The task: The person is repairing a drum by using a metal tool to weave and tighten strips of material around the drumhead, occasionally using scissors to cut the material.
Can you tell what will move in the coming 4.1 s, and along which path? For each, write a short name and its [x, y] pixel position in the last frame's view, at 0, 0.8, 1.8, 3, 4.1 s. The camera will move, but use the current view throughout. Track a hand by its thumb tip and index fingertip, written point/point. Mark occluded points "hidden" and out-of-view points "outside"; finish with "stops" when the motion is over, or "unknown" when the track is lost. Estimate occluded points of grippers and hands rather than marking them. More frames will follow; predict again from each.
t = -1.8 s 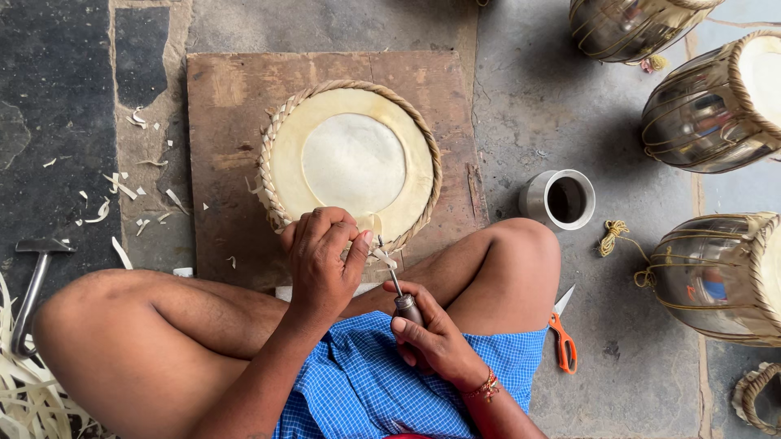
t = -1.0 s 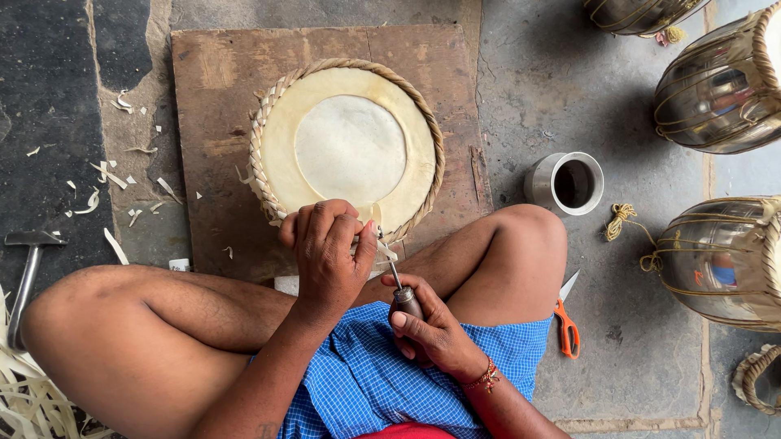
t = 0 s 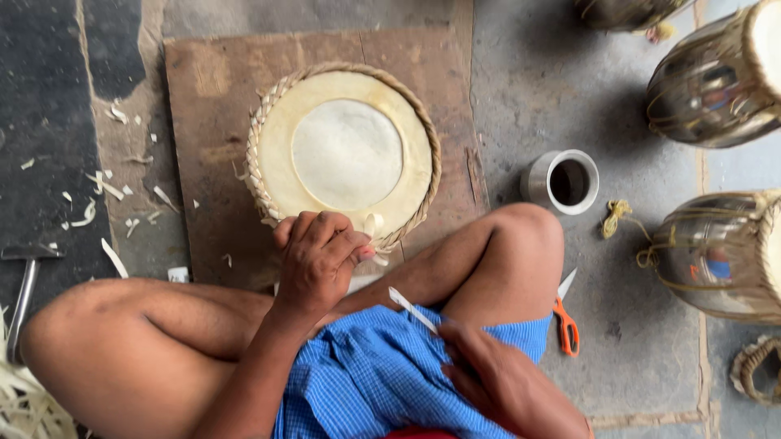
wooden-handled metal awl: [439, 335] [387, 320] stops
pale hide lacing strip: [373, 234] [371, 248] [363, 256] [386, 268] [394, 251]
left hand: [372, 246]/[367, 239] [366, 262]/[364, 242] [370, 257]/[355, 237] [361, 256]/[361, 243] [372, 253]/[365, 238]
right hand: [437, 361]/[430, 326] [377, 259]/[380, 246] [390, 254]/[375, 262] outside [441, 245]/[428, 250]

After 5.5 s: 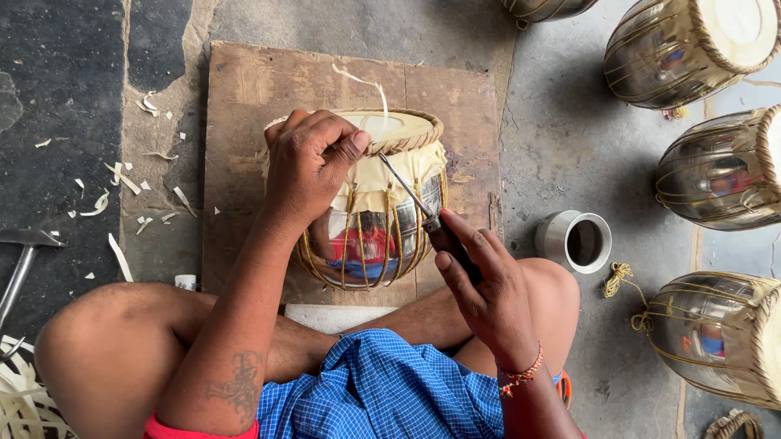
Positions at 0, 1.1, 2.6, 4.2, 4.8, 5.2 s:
metal drum with braided hide rim: [366, 195] [363, 206] [401, 243] [405, 233] [413, 234] [417, 235]
wooden-handled metal awl: [434, 228] [400, 240] [431, 348] [431, 348] [442, 294] [458, 277]
left hand: [368, 136]/[357, 141] [373, 167]/[362, 167] [436, 320]/[434, 308] [441, 308]/[433, 299] unknown
right hand: [441, 257]/[449, 212] [387, 274]/[408, 233] [443, 315]/[452, 310] [454, 302]/[447, 293] [442, 323]/[450, 297] [441, 321]/[460, 272]

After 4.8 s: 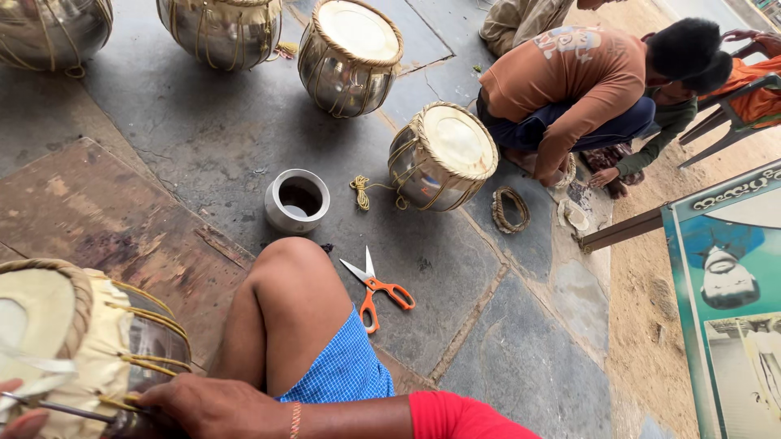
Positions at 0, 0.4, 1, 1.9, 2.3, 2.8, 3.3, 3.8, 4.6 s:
metal drum with braided hide rim: outside [11, 414] [31, 412] outside outside outside outside outside outside
wooden-handled metal awl: [116, 421] [87, 407] outside outside hidden hidden hidden hidden hidden
right hand: [152, 437]/[143, 406] outside/[93, 396] outside [78, 405]/[96, 384] [85, 414]/[97, 399] [92, 437]/[104, 411] [86, 425]/[96, 409] [96, 435]/[101, 415] [125, 427]/[129, 416]

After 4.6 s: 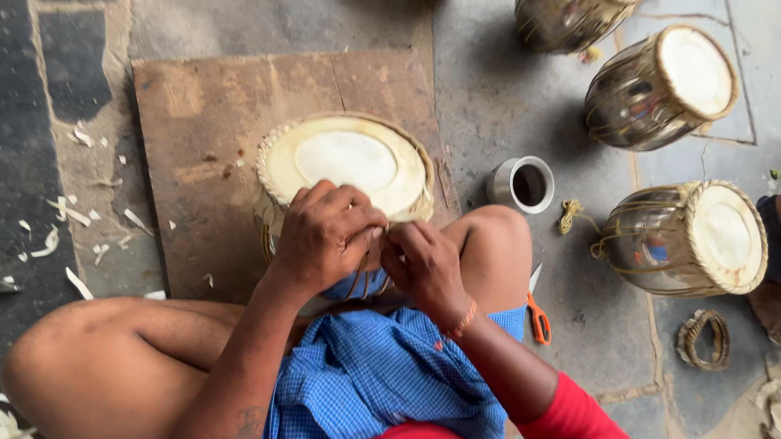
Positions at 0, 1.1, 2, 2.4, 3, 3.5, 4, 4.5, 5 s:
metal drum with braided hide rim: [348, 190] [334, 199] [334, 199] [334, 199] [304, 190] [281, 187] [283, 184] [289, 185] [294, 178]
wooden-handled metal awl: hidden [425, 255] [414, 304] [420, 278] [415, 309] [413, 262] [393, 228] [386, 220] [382, 211]
left hand: [378, 230]/[381, 223] [349, 210]/[338, 187] [337, 205]/[336, 181] [338, 195]/[341, 186] [346, 196]/[346, 180] [331, 187]/[327, 171] [300, 176]/[298, 174] [304, 184]/[298, 179] [305, 186]/[297, 176]
right hand: [385, 247]/[394, 241] [433, 286]/[432, 245] [430, 332]/[420, 289] [429, 316]/[426, 273] [437, 334]/[422, 301] [427, 292]/[425, 257] [412, 258]/[408, 217] [399, 241]/[398, 209] [392, 238]/[389, 202]

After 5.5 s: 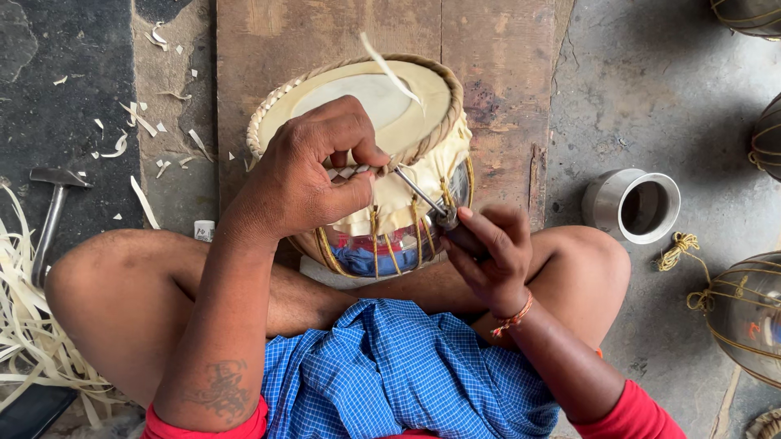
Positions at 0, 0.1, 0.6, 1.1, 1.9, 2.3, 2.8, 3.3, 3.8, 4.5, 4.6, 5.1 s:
metal drum with braided hide rim: [366, 167] [363, 166] [349, 162] [354, 172] [355, 193] [352, 195] [356, 189] [359, 182] [356, 191] [359, 191] [360, 190] [358, 182]
wooden-handled metal awl: [447, 219] [447, 214] [456, 211] [465, 282] [408, 303] [447, 261] [477, 227] [473, 217] [515, 166] [441, 262] [439, 265] [432, 269]
left hand: [367, 178]/[367, 167] [364, 178]/[360, 166] [354, 177]/[351, 156] [366, 200]/[365, 183] [380, 211]/[379, 198] [384, 214]/[390, 203] [354, 165]/[358, 147] [371, 154]/[359, 139] [384, 168]/[377, 145] [403, 176]/[380, 139] [408, 175]/[381, 138] [414, 178]/[382, 135]
right hand: [444, 240]/[460, 207] [446, 242]/[458, 201] [475, 242]/[470, 194] [522, 292]/[475, 269] [419, 221]/[431, 216] [414, 236]/[431, 237] [481, 219]/[498, 205] [470, 218]/[484, 200] [511, 185]/[530, 153] [454, 288]/[468, 244] [454, 293]/[464, 248] [452, 302]/[460, 250]

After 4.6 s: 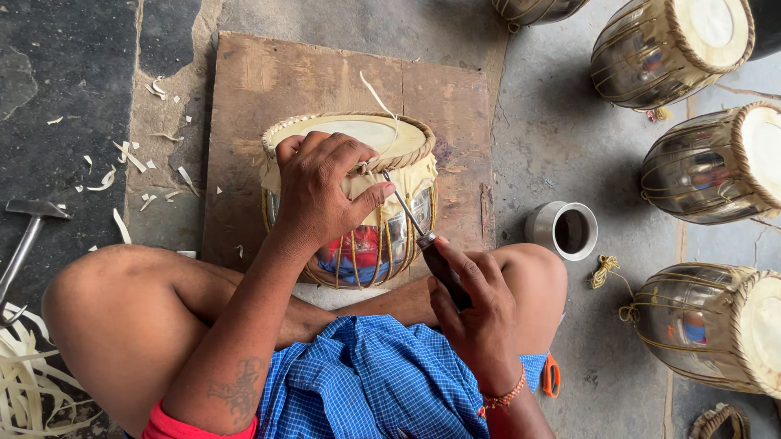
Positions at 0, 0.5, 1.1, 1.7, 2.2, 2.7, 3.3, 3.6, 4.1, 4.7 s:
metal drum with braided hide rim: [354, 200] [352, 194] [351, 194] [351, 185] [353, 192] [354, 210] [366, 209] [379, 209] [377, 209] [363, 206]
wooden-handled metal awl: [428, 244] [430, 239] [414, 225] [404, 218] [404, 222] [412, 250] [403, 288] stops
pale hide lacing strip: [381, 101] [381, 101] [381, 101] [381, 101] [381, 101] [381, 101] [381, 101] [441, 251] [429, 199] [386, 187]
left hand: [393, 186]/[370, 158] [398, 189]/[370, 156] [393, 175]/[366, 146] [401, 160]/[369, 138] [399, 157]/[370, 146] [409, 200]/[381, 182] [403, 210]/[405, 197] [411, 240]/[422, 221] [404, 222]/[400, 207] [389, 196]/[376, 198]
right hand: [435, 282]/[442, 240] [437, 283]/[442, 236] [412, 257]/[427, 218] [412, 247]/[416, 213] [412, 244]/[417, 209] [404, 268]/[411, 226] [471, 241]/[430, 250] [432, 251]/[414, 258] [422, 226]/[415, 193] [425, 200]/[421, 177]

